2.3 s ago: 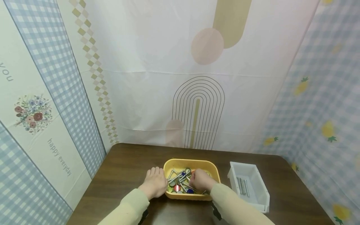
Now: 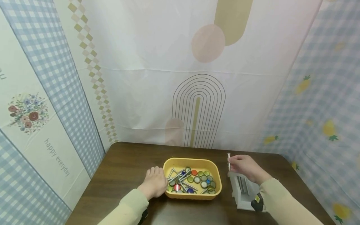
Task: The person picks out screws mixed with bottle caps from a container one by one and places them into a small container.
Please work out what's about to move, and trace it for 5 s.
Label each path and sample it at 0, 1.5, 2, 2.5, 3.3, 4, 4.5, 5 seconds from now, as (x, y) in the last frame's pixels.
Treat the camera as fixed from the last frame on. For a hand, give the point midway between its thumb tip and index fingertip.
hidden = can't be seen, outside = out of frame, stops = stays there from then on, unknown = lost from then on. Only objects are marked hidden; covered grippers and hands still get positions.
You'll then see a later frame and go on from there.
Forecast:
long silver screw: (229, 162) hidden hidden hidden hidden (251, 189) stops

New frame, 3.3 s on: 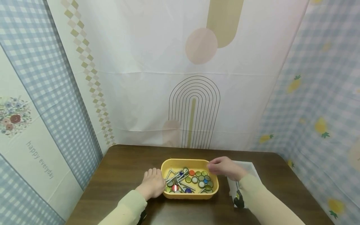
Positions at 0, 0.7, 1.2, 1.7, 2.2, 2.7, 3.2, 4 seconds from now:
right hand: (209, 166) (191, 184) (189, 186) stops

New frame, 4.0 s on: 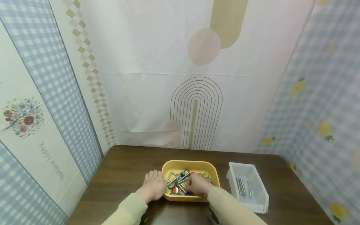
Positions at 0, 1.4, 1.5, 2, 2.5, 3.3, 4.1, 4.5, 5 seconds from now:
long silver screw: (187, 182) (231, 167) (235, 168) (239, 177) (240, 185) hidden hidden hidden hidden
right hand: (190, 188) (232, 167) (235, 168) (243, 179) (243, 186) (243, 188) (216, 168) (202, 186) (202, 194)

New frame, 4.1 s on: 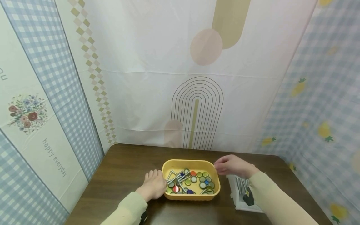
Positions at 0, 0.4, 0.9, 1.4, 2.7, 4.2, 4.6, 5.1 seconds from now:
long silver screw: (204, 192) hidden hidden hidden (195, 181) (203, 169) (212, 170) (232, 168)
right hand: (216, 166) (202, 183) (202, 191) (201, 188) (198, 188) (203, 166) (212, 167) (231, 165)

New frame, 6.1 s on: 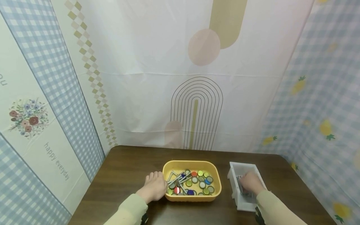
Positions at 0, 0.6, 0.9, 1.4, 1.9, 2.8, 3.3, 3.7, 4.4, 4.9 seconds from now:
long silver screw: (183, 189) (183, 189) (183, 189) (183, 189) (183, 189) (183, 188) (182, 187) (184, 184) (195, 174) (205, 168)
right hand: (245, 183) (246, 184) (244, 178) (221, 159) (194, 177) (184, 189) (184, 190) (187, 188) (197, 175) (206, 168)

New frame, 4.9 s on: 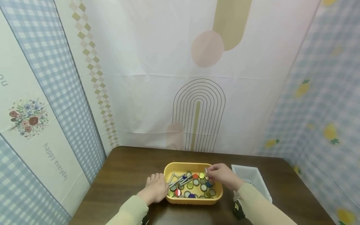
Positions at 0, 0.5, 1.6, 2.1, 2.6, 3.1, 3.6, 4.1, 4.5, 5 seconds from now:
long silver screw: (206, 173) (226, 163) hidden hidden hidden hidden hidden hidden hidden hidden
right hand: (207, 173) (227, 162) unknown

